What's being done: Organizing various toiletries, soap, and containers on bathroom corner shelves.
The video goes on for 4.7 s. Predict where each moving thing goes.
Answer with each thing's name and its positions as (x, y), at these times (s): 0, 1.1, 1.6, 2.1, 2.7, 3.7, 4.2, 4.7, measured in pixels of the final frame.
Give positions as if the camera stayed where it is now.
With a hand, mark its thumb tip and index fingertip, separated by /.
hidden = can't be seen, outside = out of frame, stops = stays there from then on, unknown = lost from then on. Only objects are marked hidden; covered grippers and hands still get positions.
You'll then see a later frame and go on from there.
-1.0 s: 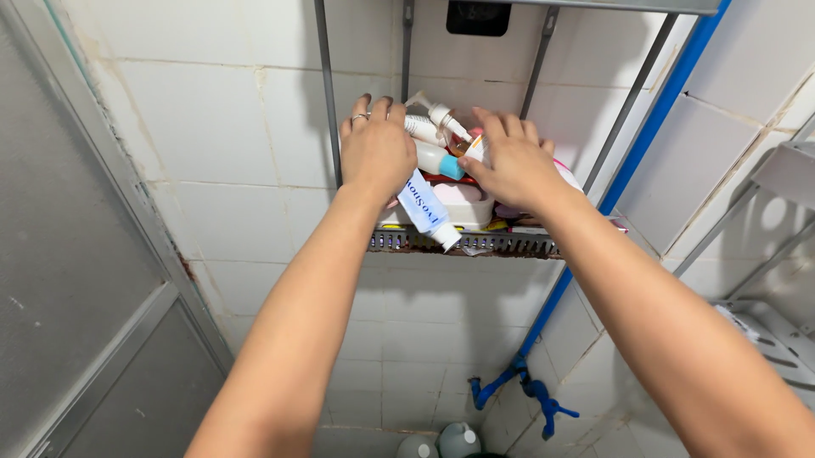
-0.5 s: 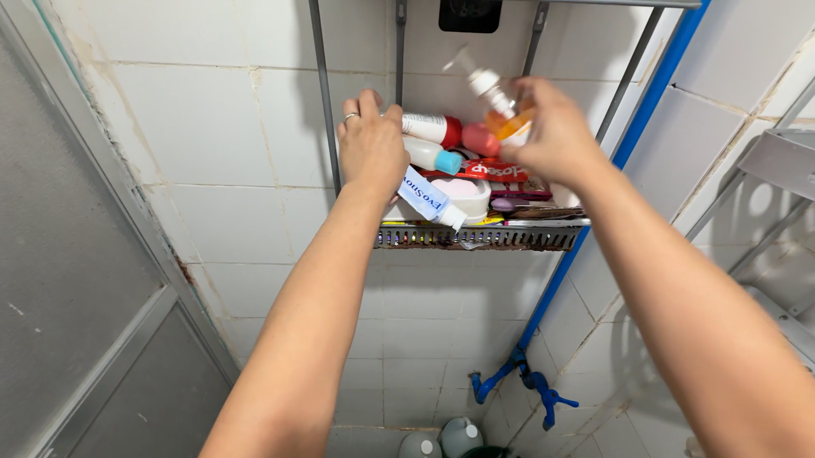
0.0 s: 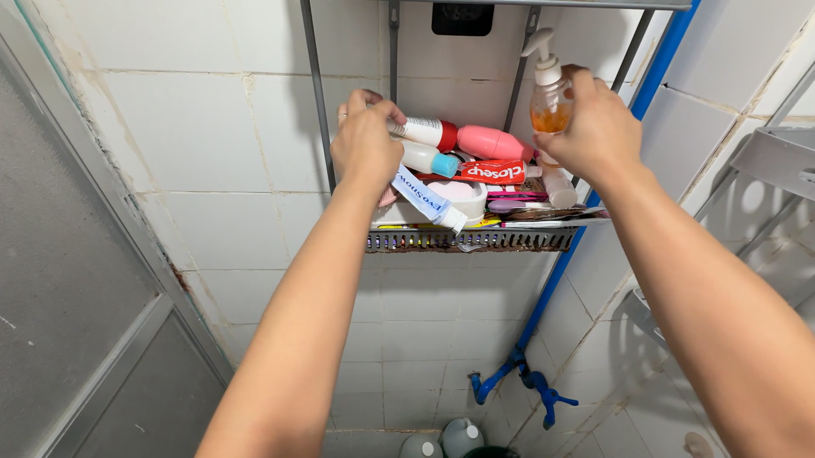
clear pump bottle with orange liquid: (550, 108) (533, 139) stops
pale blue EyoSnow tube: (424, 198) (447, 150) (443, 137) (420, 147) (423, 156) (356, 165) stops
left hand: (386, 149)/(400, 129) (379, 114)/(402, 89) (371, 139)/(381, 121) (354, 151)/(368, 129) (369, 148)/(374, 134) (411, 177)/(410, 152) (463, 196)/(465, 156) (586, 260)/(602, 233)
right hand: (537, 138)/(568, 75) (487, 170)/(481, 143) (496, 153)/(491, 120) (473, 170)/(460, 145) (484, 160)/(479, 147) (519, 166)/(517, 138) (541, 191)/(539, 166) (748, 260)/(743, 252)

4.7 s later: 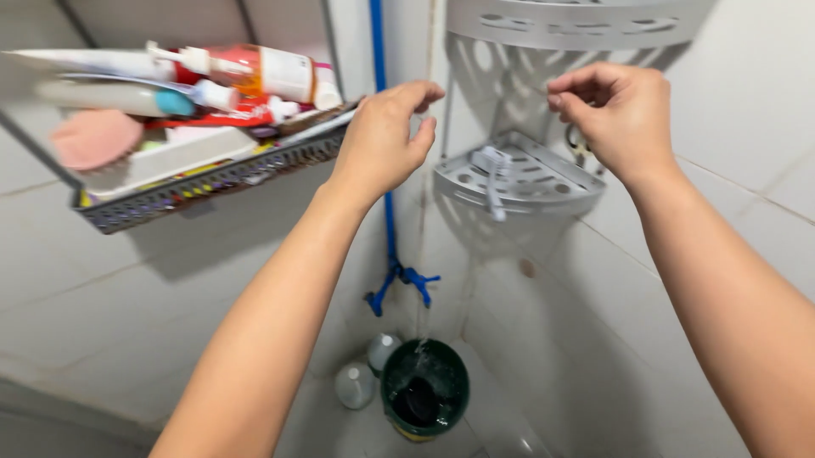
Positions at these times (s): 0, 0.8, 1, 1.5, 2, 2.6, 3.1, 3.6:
clear pump bottle with orange liquid: (255, 71) (255, 71) (255, 71) (255, 71) (255, 71) (310, 74) (264, 80) (301, 75)
left hand: (429, 117)/(438, 86) (481, 141)/(488, 129) (482, 135)/(486, 120) (465, 122)/(466, 99) (310, 35)/(318, 24) (301, 85)/(288, 45) (259, 89)/(258, 42) (293, 70)/(291, 48)
right hand: (558, 95)/(555, 89) (538, 144)/(534, 140) (532, 138)/(527, 133) (515, 109)/(509, 102) (384, 21)/(374, 13) (337, 40)/(326, 34) (323, 46)/(310, 40) (328, 97)/(343, 66)

